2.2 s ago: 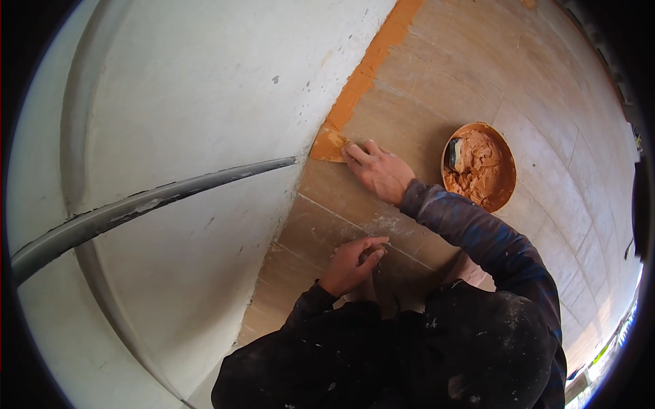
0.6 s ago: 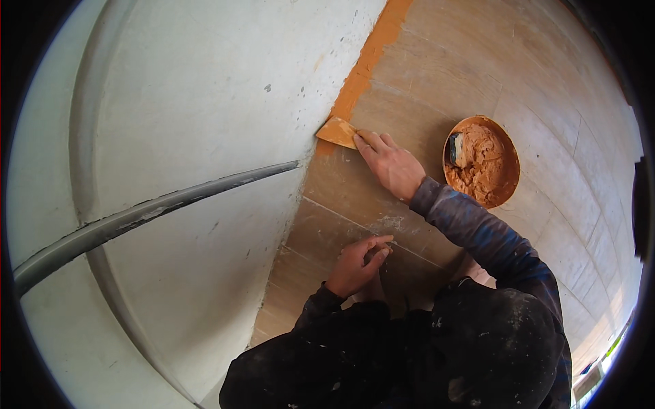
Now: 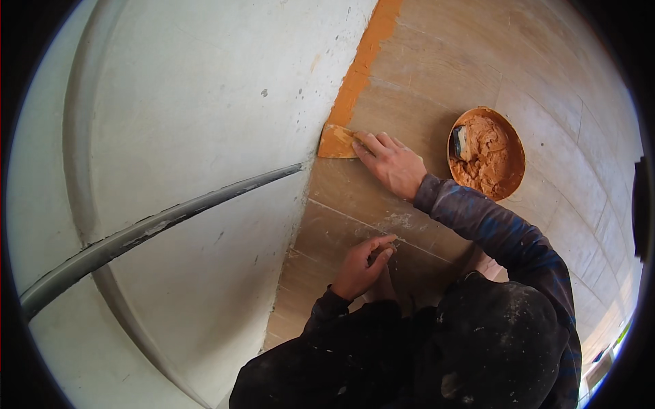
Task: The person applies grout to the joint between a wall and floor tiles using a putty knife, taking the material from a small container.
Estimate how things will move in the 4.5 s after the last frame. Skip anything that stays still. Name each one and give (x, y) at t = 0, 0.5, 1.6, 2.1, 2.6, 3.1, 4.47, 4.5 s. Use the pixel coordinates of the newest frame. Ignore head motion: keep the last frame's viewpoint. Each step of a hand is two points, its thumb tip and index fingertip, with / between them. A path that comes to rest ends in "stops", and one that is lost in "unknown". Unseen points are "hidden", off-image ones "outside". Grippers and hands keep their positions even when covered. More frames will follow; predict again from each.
putty knife with pale green handle: (350, 143) (346, 149) (346, 157) (349, 133) (357, 119) (357, 125) (362, 132) (363, 127)
right hand: (373, 164)/(359, 143) (369, 171)/(354, 148) (374, 178)/(353, 158) (372, 158)/(359, 136) (377, 145)/(363, 123) (379, 154)/(362, 131) (386, 159)/(367, 140) (387, 155)/(368, 135)

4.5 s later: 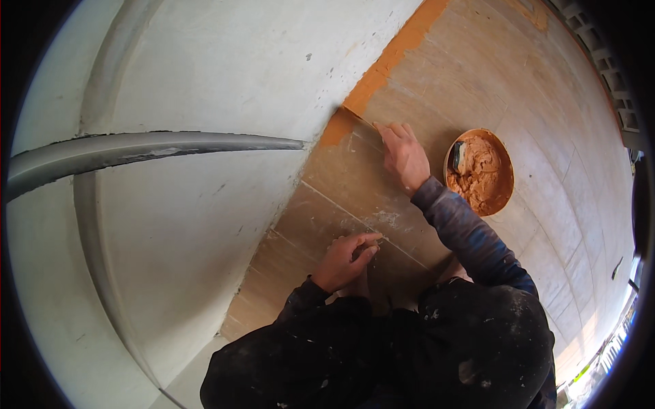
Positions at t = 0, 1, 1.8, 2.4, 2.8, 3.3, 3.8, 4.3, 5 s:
putty knife with pale green handle: (369, 124) (351, 156) (365, 135) (370, 135) (360, 128) (386, 139) (369, 143) stops
right hand: (386, 155)/(373, 132) (377, 168)/(360, 149) (382, 147)/(372, 136) (388, 149)/(382, 143) (377, 142)/(375, 139) (404, 150)/(399, 147) (392, 165)/(377, 142) (395, 165)/(383, 145) (384, 167)/(375, 152)

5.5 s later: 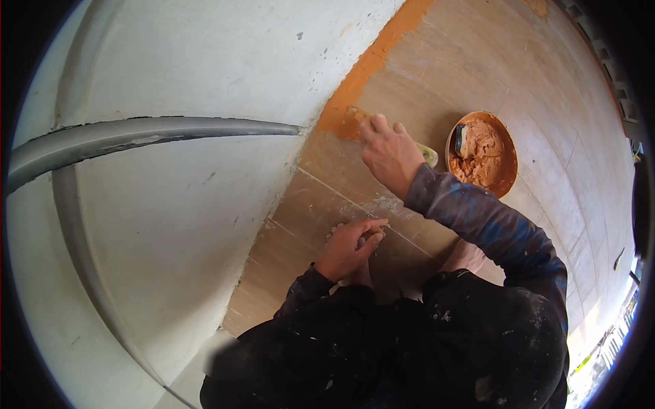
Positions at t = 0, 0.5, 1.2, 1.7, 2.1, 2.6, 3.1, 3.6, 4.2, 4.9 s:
putty knife with pale green handle: (362, 124) (356, 120) (400, 110) (381, 90) (372, 102) (370, 97) (380, 90) (348, 110) (359, 93) (371, 130)
left hand: (377, 237)/(381, 222) (373, 238)/(378, 221) (369, 237)/(376, 220) (366, 239)/(373, 221) stops
right hand: (371, 153)/(376, 151) (375, 139)/(372, 130) (411, 100)/(410, 101) (379, 79)/(386, 78) (365, 91)/(370, 88) (364, 88)/(372, 85) (386, 78)/(387, 77) (348, 102)/(353, 100) (355, 83)/(362, 78) (400, 149)/(381, 134)

